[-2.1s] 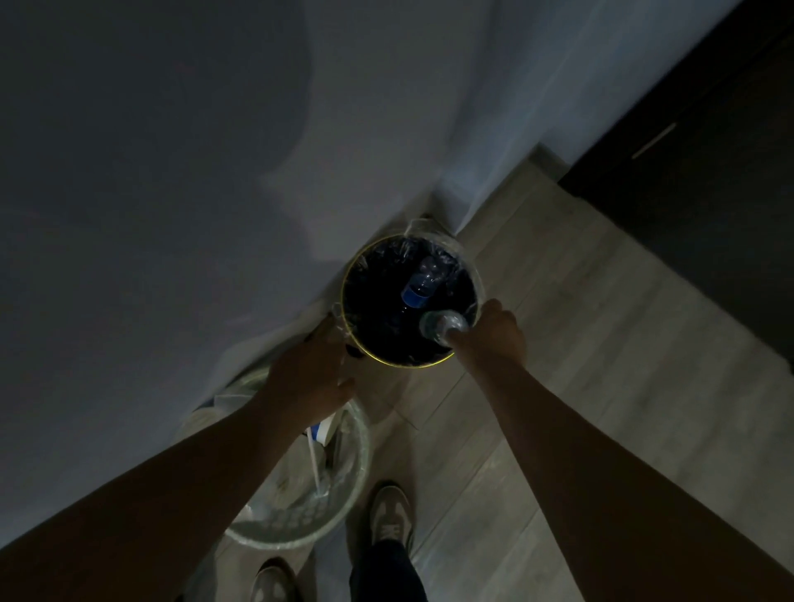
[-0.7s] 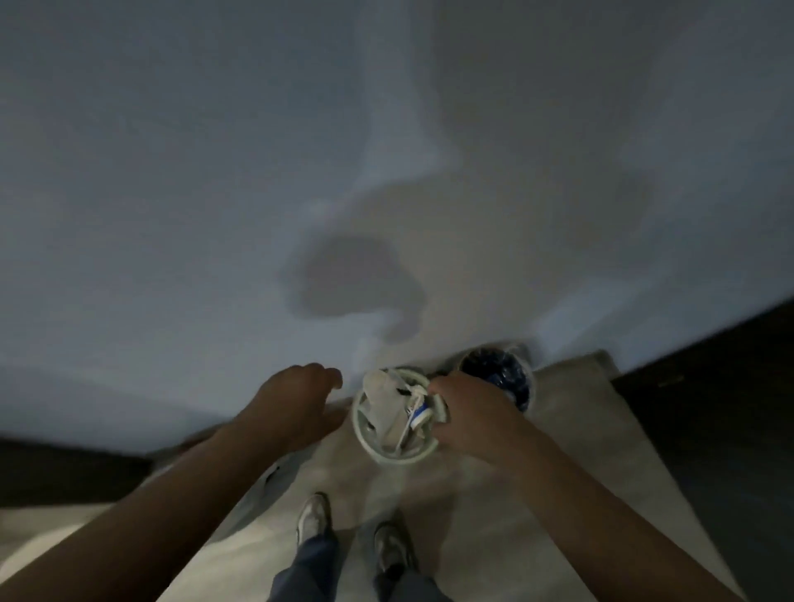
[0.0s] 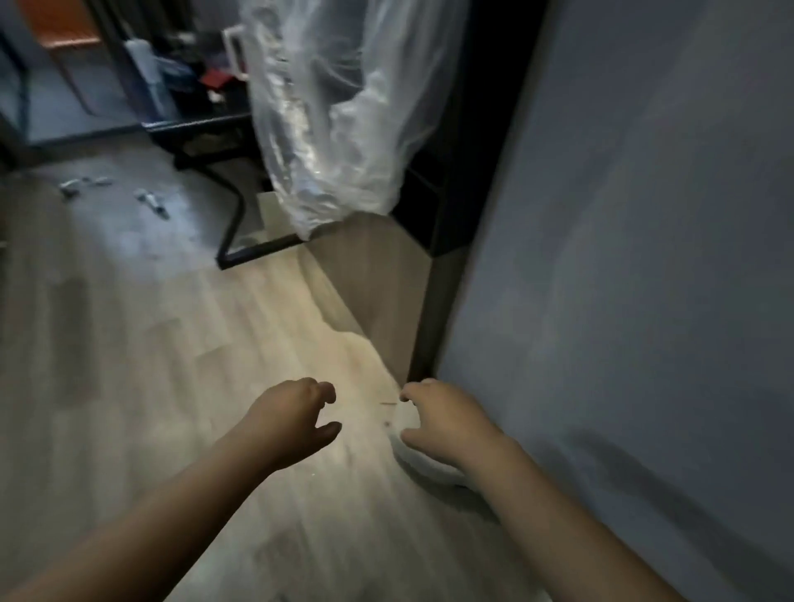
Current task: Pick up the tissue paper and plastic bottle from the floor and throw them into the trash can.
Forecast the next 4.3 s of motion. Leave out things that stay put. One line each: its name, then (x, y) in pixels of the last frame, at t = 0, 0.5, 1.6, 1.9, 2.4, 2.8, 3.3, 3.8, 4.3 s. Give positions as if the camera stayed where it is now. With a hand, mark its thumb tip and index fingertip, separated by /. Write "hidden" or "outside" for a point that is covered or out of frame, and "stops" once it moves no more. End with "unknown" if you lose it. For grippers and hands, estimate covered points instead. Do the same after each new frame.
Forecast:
left hand: (345, 417)/(340, 392) (58, 369)/(59, 355) outside outside outside outside outside outside outside
right hand: (403, 423)/(398, 389) (107, 344)/(113, 322) outside outside outside outside outside outside outside

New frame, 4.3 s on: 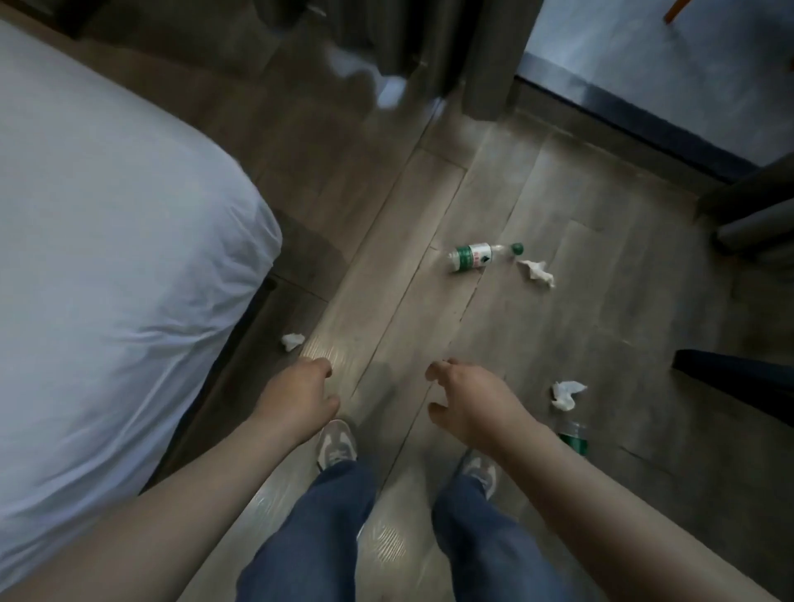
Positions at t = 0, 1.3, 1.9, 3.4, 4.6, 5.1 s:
crumpled white tissue wad: (293, 341) (346, 343) (454, 347) (531, 389) (537, 304) (539, 384)
crumpled white tissue: (566, 395) (566, 395) (566, 395) (527, 388) hidden hidden
twisted white tissue: (537, 272) (537, 272) (537, 272) (537, 272) (532, 301) hidden
green-label plastic water bottle: (573, 439) (573, 439) (573, 439) (573, 439) (573, 439) (564, 460)
left hand: (338, 394)/(330, 369) (345, 347)/(346, 337) (458, 348)/(458, 338) (534, 385)/(532, 362) (538, 312)/(538, 296) (542, 395)/(541, 383)
right hand: (429, 399)/(425, 369) (408, 370)/(400, 353) (512, 384)/(517, 369) (571, 391)/(584, 377) (569, 376)/(581, 361) (564, 443)/(594, 432)

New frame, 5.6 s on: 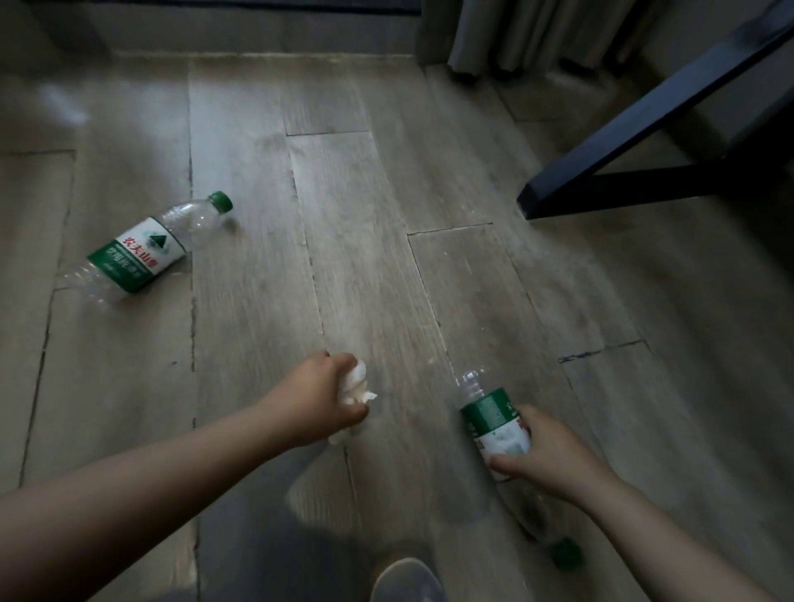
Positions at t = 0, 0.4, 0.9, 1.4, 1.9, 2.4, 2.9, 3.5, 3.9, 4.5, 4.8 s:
crumpled white tissue wad: (355, 386) (330, 342) (371, 217) hidden hidden hidden hidden hidden hidden hidden hidden
green-label plastic water bottle: (506, 449) (475, 409) (580, 423) hidden hidden hidden hidden hidden hidden hidden hidden
left hand: (371, 399)/(349, 389) (343, 355)/(323, 352) (390, 234)/(370, 229) unknown
right hand: (487, 462)/(500, 424) (446, 406)/(464, 382) (581, 340)/(626, 331) unknown

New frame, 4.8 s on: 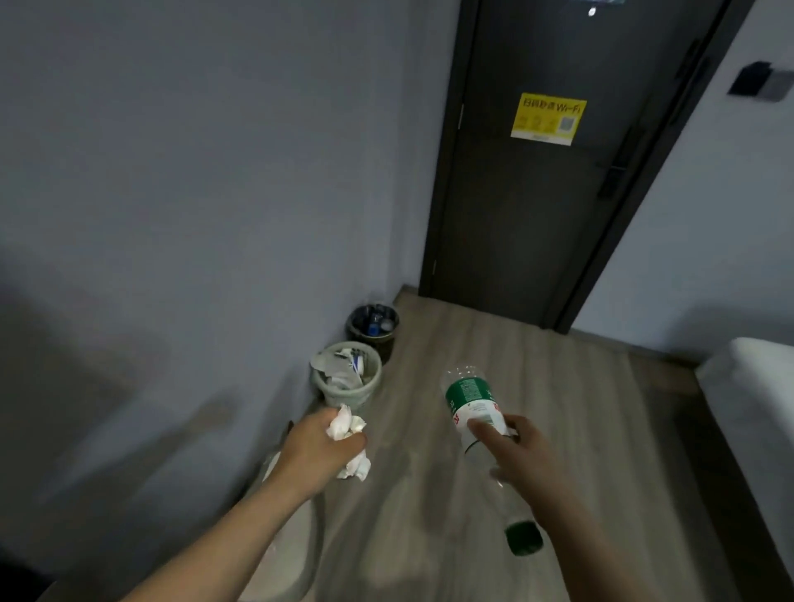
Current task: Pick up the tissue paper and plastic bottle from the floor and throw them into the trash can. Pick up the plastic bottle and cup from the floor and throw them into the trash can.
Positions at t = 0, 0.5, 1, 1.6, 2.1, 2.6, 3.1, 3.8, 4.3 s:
crumpled white tissue wad: (349, 433) (372, 324) (359, 280) (363, 306) (365, 340) (367, 341) (362, 321) (377, 265) hidden
green-label plastic water bottle: (485, 441) (462, 315) (423, 266) (413, 270) (395, 303) (379, 307) (364, 301) (364, 301) hidden
left hand: (352, 440)/(339, 463) (381, 325)/(372, 329) (366, 281)/(358, 280) (368, 303)/(358, 306) (372, 336)/(360, 339) (372, 337)/(366, 339) (367, 318)/(361, 319) (377, 260)/(368, 262) (377, 288)/(360, 295)
right hand: (470, 423)/(484, 422) (452, 306)/(461, 311) (414, 262)/(424, 267) (405, 268)/(413, 270) (389, 301)/(394, 303) (381, 308)/(380, 304) (384, 301)/(380, 298) (391, 259)/(385, 257) (377, 273)/(363, 276)

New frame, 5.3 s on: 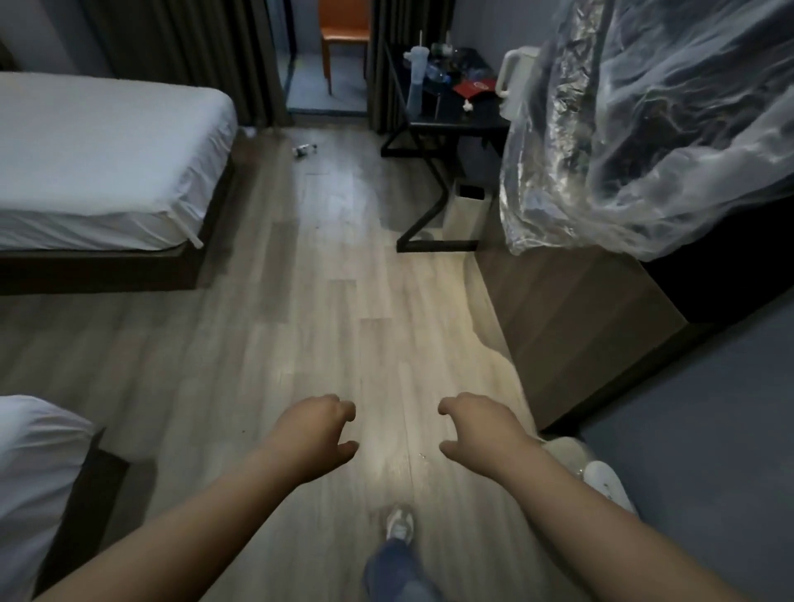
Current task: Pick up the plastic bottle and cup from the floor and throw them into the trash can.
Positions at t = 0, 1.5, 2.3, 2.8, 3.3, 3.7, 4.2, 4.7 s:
left hand: (362, 436)/(356, 409) (293, 143)/(290, 143) (293, 90)/(290, 92) (286, 70)/(285, 73) (284, 58)/(282, 62) (274, 59)/(274, 62) (282, 65)/(281, 69) (295, 107)/(293, 108)
right hand: (445, 435)/(445, 408) (332, 149)/(334, 147) (320, 95)/(323, 96) (311, 75)/(314, 78) (308, 63)/(311, 66) (299, 64)/(303, 68) (305, 72)/(310, 76) (314, 104)/(319, 107)

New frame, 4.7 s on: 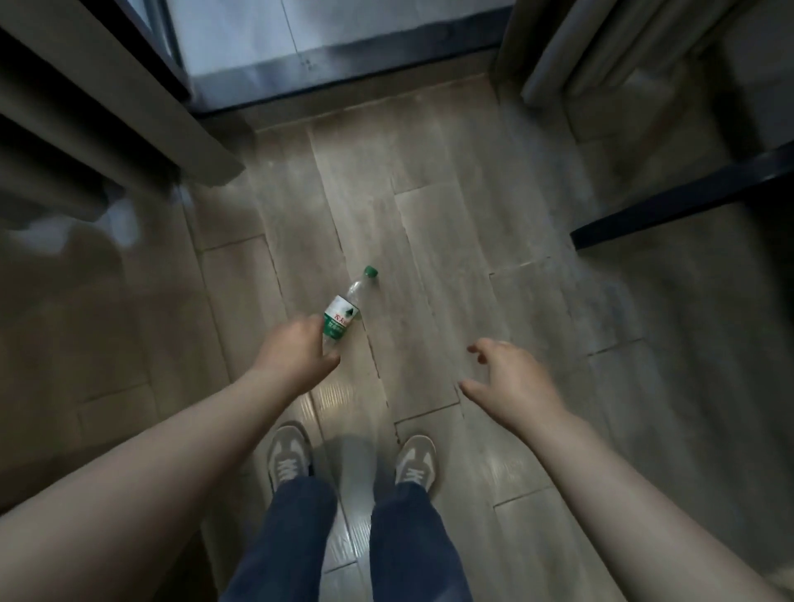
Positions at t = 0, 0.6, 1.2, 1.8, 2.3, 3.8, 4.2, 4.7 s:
green-label plastic water bottle: (342, 312) (346, 309) (367, 319) outside hidden hidden hidden hidden
left hand: (336, 350)/(320, 328) (352, 326)/(333, 308) (369, 339)/(356, 315) outside unknown
right hand: (456, 375)/(467, 342) (419, 360)/(429, 343) (447, 366)/(459, 349) outside unknown

